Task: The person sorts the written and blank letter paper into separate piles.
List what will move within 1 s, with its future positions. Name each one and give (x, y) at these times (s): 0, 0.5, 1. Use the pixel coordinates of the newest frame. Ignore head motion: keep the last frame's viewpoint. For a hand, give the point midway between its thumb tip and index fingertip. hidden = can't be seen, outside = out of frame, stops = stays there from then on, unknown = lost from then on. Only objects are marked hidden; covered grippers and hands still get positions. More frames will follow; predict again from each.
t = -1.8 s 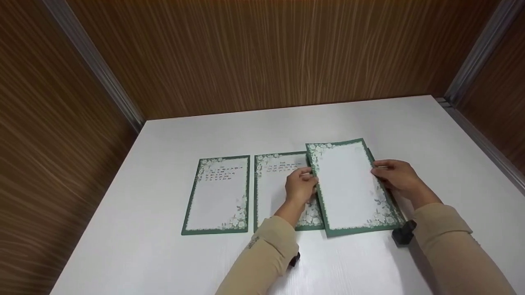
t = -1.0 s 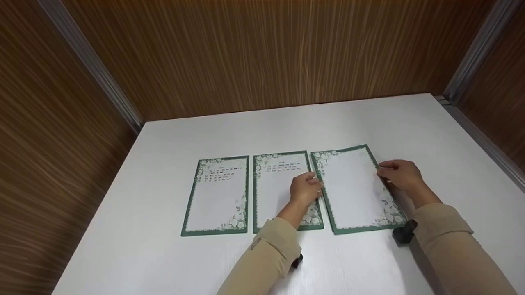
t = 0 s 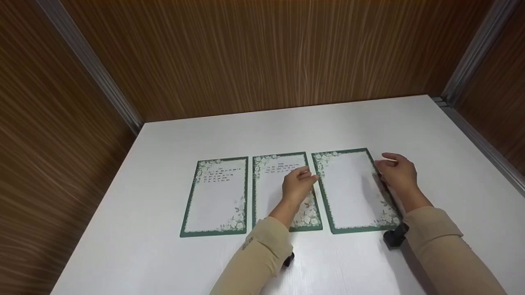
left hand: (317, 170) (293, 164) (265, 161)
right hand: (384, 154) (371, 148) (347, 148)

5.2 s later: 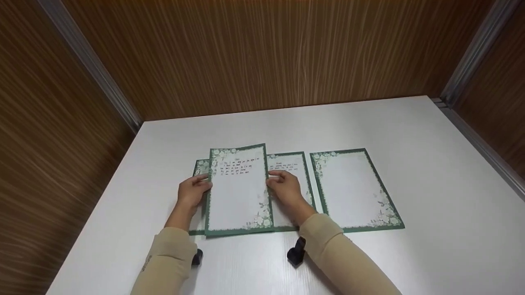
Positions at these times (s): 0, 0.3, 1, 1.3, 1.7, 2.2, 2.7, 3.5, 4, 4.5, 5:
green-bordered letter with short text: (239, 189) (251, 186) (272, 185) (276, 185) (281, 188) stops
blank green-bordered letter paper: (199, 206) (199, 206) (199, 206) (199, 206) (199, 206) (199, 206) (199, 206) (199, 206) (199, 206) (199, 206) (211, 191)
left hand: (215, 177) (227, 174) (247, 172) (251, 173) (253, 174) (253, 177) (247, 174) (212, 172) (197, 176) (194, 181) (193, 183)
right hand: (272, 175) (284, 172) (305, 169) (309, 169) (314, 171) (316, 171) (314, 166) (283, 165) (263, 171) (252, 177) (251, 180)

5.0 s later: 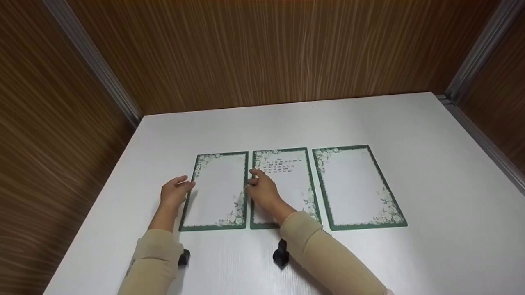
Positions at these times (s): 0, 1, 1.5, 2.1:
blank green-bordered letter paper: (217, 189) (228, 190) (244, 186) (268, 182)
left hand: (194, 178) (201, 177) (217, 176) (240, 171)
right hand: (252, 176) (261, 173) (276, 171) (301, 168)

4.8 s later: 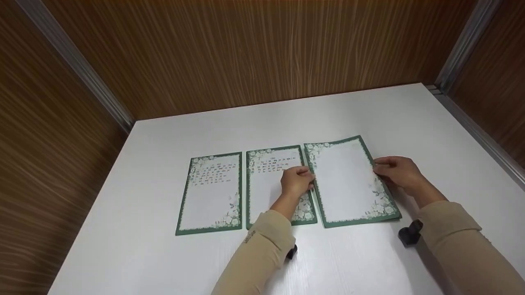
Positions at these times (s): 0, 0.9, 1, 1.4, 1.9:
left hand: (316, 170) (314, 167) (312, 165) (295, 162) (263, 161)
right hand: (378, 163) (384, 157) (381, 153) (369, 144) (342, 146)

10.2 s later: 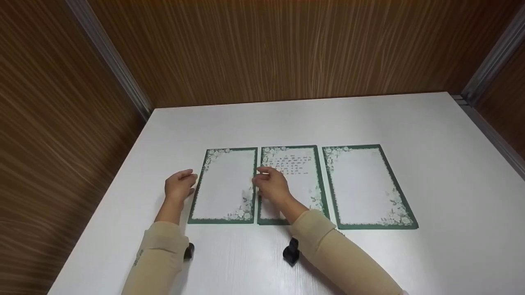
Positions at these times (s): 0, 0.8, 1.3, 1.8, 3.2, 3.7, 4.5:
blank green-bordered letter paper: (226, 184) (226, 184) (226, 184) (225, 185) (219, 188) (225, 179) (257, 170)
left hand: (198, 171) (202, 174) (205, 184) (208, 189) (199, 176) (204, 171) (235, 164)
right hand: (260, 172) (255, 173) (253, 186) (252, 189) (255, 172) (260, 164) (291, 157)

